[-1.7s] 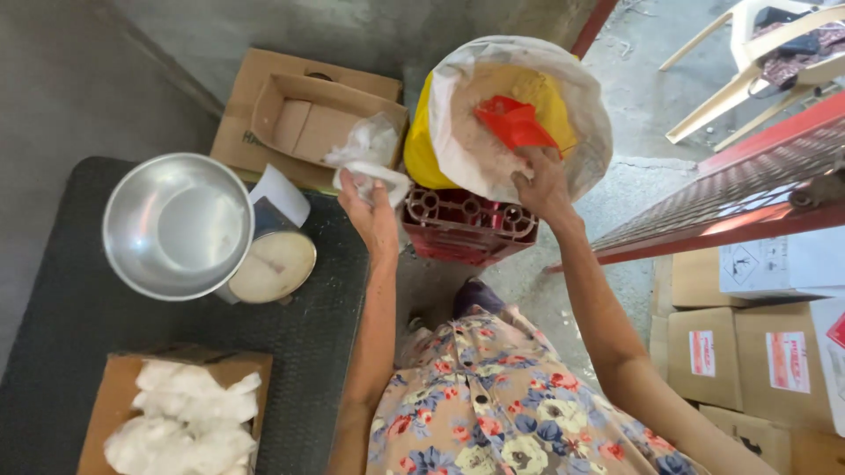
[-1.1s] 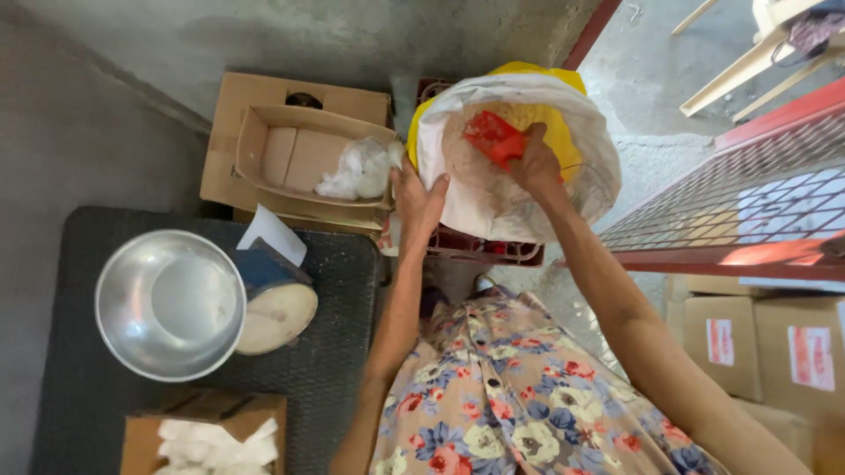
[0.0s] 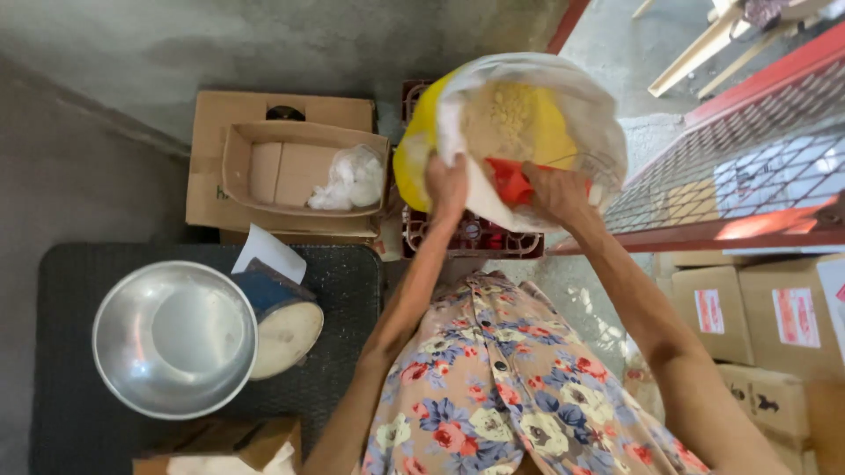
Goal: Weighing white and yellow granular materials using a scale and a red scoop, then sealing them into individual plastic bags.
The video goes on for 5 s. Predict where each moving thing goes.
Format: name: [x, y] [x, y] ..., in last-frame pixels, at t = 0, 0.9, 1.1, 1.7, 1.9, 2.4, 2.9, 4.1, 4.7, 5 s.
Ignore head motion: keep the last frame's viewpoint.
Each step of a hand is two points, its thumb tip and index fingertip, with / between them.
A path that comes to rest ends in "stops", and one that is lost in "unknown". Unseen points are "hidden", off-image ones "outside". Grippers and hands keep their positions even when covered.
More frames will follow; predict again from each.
red plastic scoop: [515, 181] [478, 172] [480, 169] [505, 189] [504, 198] [533, 214] [538, 244] [250, 336] [174, 318] [186, 311]
yellow sack with white lining: [515, 141] [520, 152] [518, 153] [528, 185] [525, 196] [491, 170] stops
clear plastic bag: [417, 158] [419, 162] [424, 163] [424, 172] [419, 181] [416, 205] [413, 248] [185, 338] [160, 320] [190, 295]
left hand: [462, 155]/[456, 152] [461, 182]/[448, 162] [467, 185]/[455, 169] [465, 191]/[452, 174] [461, 197]/[449, 180] [429, 210]/[380, 187] [390, 243]/[384, 237] [134, 364]/[130, 341] [98, 323]/[93, 308] [130, 304]/[131, 297]
right hand: [529, 190]/[530, 174] [489, 190]/[491, 167] [483, 183]/[489, 161] [506, 211]/[528, 193] [510, 221]/[531, 202] [545, 242]/[565, 226] [556, 273]/[578, 261] [279, 338]/[260, 312] [199, 312]/[168, 294] [198, 293]/[162, 288]

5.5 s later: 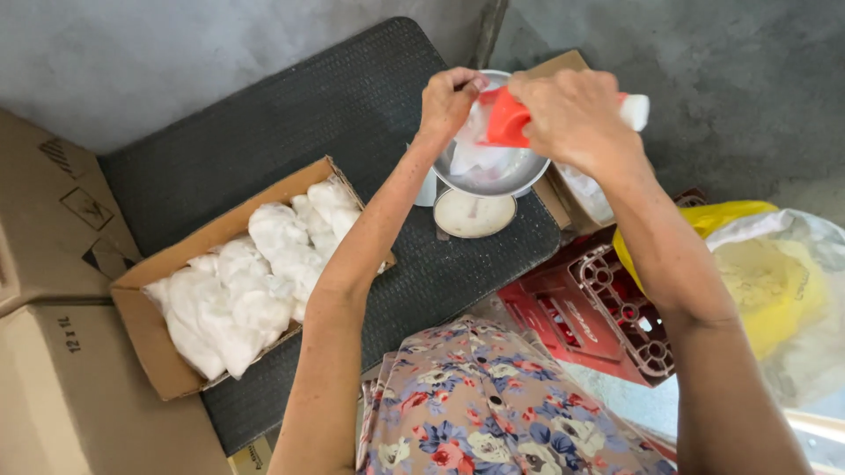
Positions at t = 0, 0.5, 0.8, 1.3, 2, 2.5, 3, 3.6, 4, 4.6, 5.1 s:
red plastic scoop: [510, 117] [524, 123] [528, 116] [522, 116] [548, 146] [671, 207] [772, 356] [734, 349] [815, 374] [753, 343] [759, 341]
yellow sack with white lining: [755, 293] [755, 293] [755, 293] [755, 293] [755, 293] [755, 293] [816, 319] [793, 328] [807, 350] [782, 342] [765, 356]
clear plastic bag: [478, 142] [478, 140] [481, 137] [484, 132] [487, 127] [501, 137] [476, 157] stops
left hand: [480, 81]/[482, 81] [479, 91]/[482, 85] [479, 91]/[484, 84] [486, 98]/[477, 65] [443, 128]/[460, 116] [572, 126]/[585, 115] [750, 261]/[735, 204] [708, 286]/[718, 242] [705, 297]/[718, 250] [696, 287]/[696, 251] [701, 327]/[718, 306]
right hand: [541, 116]/[522, 93] [556, 119]/[538, 102] [563, 123]/[543, 102] [547, 122]/[539, 100] [575, 158]/[576, 131] [676, 248]/[709, 240] [772, 384]/[795, 378] [718, 373]/[736, 366] [801, 387]/[812, 376] [738, 369]/[741, 358] [677, 321]/[688, 324]

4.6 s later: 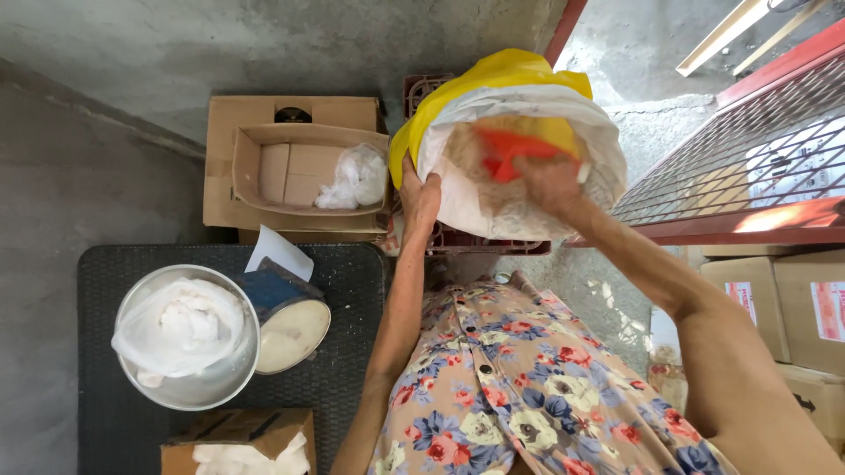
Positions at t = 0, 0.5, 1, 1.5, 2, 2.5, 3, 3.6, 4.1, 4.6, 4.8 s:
red plastic scoop: [512, 152] [506, 155] [498, 160] [511, 167] [489, 174] [417, 195] [243, 250] [168, 282] [181, 270] [273, 211] [382, 162]
yellow sack with white lining: [511, 145] [512, 165] [505, 154] [512, 149] [492, 128] [479, 129] stops
clear plastic bag: [180, 327] [180, 327] [180, 327] [180, 327] [180, 327] [180, 327] [196, 251] [183, 278] [183, 272] [159, 268] [157, 287]
left hand: [433, 174]/[409, 147] [465, 197]/[458, 169] [424, 171]/[398, 145] [428, 161]/[397, 149] [399, 210]/[369, 200] [247, 294]/[212, 292] [167, 276]/[151, 276] [131, 290]/[133, 281] [138, 292]/[125, 282] [141, 296]/[94, 311] [154, 297]/[107, 315]
right hand: [525, 178]/[518, 169] [470, 186]/[478, 178] [518, 186]/[535, 171] [541, 198]/[553, 183] [526, 196]/[536, 181] [466, 216]/[474, 202] [280, 244]/[275, 222] [196, 271]/[171, 263] [216, 263]/[197, 250] [315, 214]/[319, 201] [426, 178]/[434, 159]

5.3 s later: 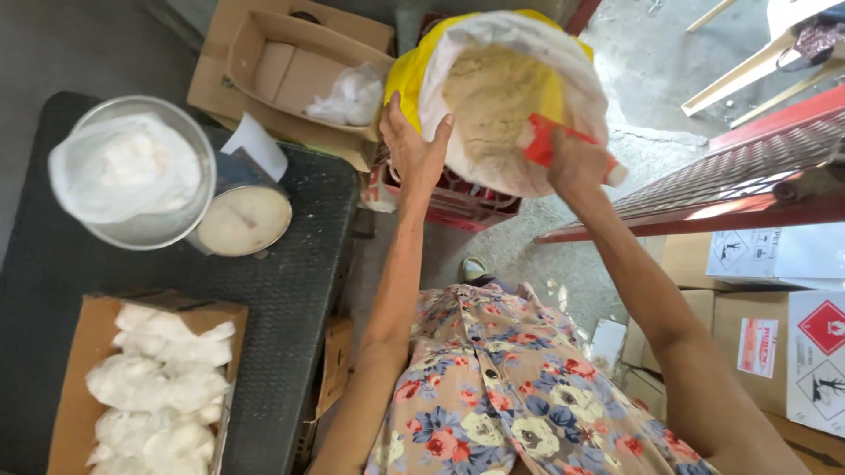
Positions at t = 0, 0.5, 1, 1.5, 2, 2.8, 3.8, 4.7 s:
red plastic scoop: [545, 141] [547, 156] [527, 180] [494, 153] [507, 145] [501, 149] [158, 191] [98, 191]
yellow sack with white lining: [502, 103] [510, 110] [551, 114] [526, 114] [511, 118] [470, 137] [347, 208] [347, 208]
clear plastic bag: [128, 166] [128, 166] [128, 166] [128, 166] [128, 166] [128, 166] [136, 204] [154, 188]
left hand: [448, 121]/[391, 92] [433, 141]/[406, 109] [513, 150]/[516, 127] [473, 144]/[463, 114] [428, 112]/[404, 80] [396, 158]/[361, 147] [70, 215]/[59, 213] [59, 201]/[55, 185]
right hand: [559, 160]/[560, 140] [562, 169]/[562, 160] [527, 184]/[540, 171] [500, 161]/[510, 150] [523, 169]/[538, 157] [524, 179]/[538, 166] [168, 198]/[148, 170] [121, 201]/[97, 191]

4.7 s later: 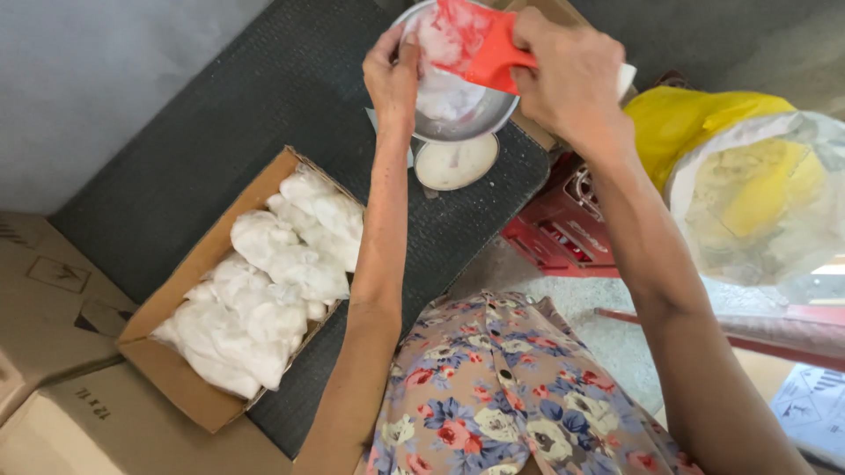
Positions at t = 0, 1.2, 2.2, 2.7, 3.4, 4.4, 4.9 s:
red plastic scoop: [483, 46] [771, 196] [812, 202] [734, 250] stops
yellow sack with white lining: [739, 185] [766, 194] [756, 208] stops
clear plastic bag: [442, 73] [390, 57] [390, 57] [390, 57] [423, 68] [407, 69] [434, 35]
left hand: [412, 36]/[412, 20] [693, 192]/[695, 212] [751, 235]/[777, 197] [430, 181]/[414, 152] [390, 48]/[390, 40] outside/[379, 11] outside
right hand: [523, 67]/[527, 46] [729, 220]/[747, 215] [797, 197]/[802, 166] [531, 127]/[533, 87] [438, 23]/[444, 22] unknown

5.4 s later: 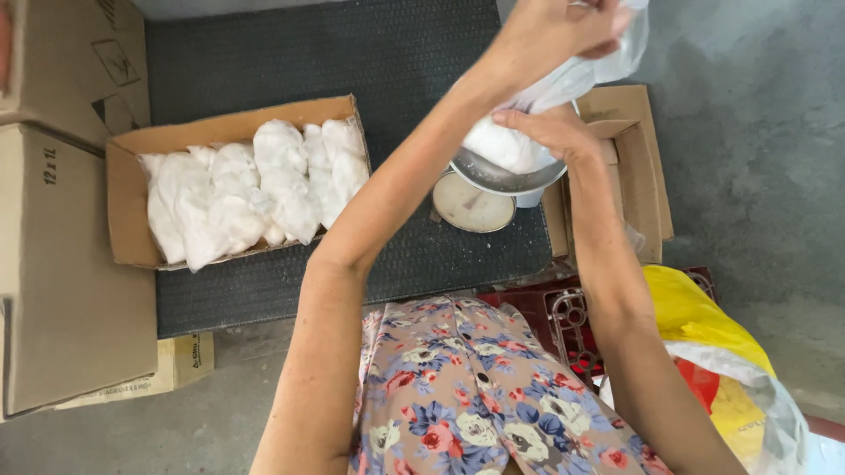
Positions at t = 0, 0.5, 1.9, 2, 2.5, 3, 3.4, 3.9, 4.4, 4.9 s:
clear plastic bag: [528, 121] [523, 101] [539, 126] [532, 127] [507, 131] [560, 178] [499, 179] [513, 129] [522, 114] [516, 113]
left hand: [605, 15]/[592, 25] [520, 148]/[516, 102] [529, 132]/[537, 116] [532, 130]/[540, 114] [528, 124]/[527, 108] [584, 141]/[587, 140] [526, 149]/[528, 146] [503, 120]/[506, 119] [507, 117]/[510, 115] [501, 131]/[500, 121]
right hand: [498, 123]/[510, 73] [506, 100]/[507, 85] [568, 124]/[582, 67] [553, 142]/[564, 110] [603, 127]/[590, 138] [544, 139]/[531, 138] [569, 132]/[568, 141] [546, 135]/[548, 117] [511, 136]/[514, 127] [512, 124]/[517, 118]

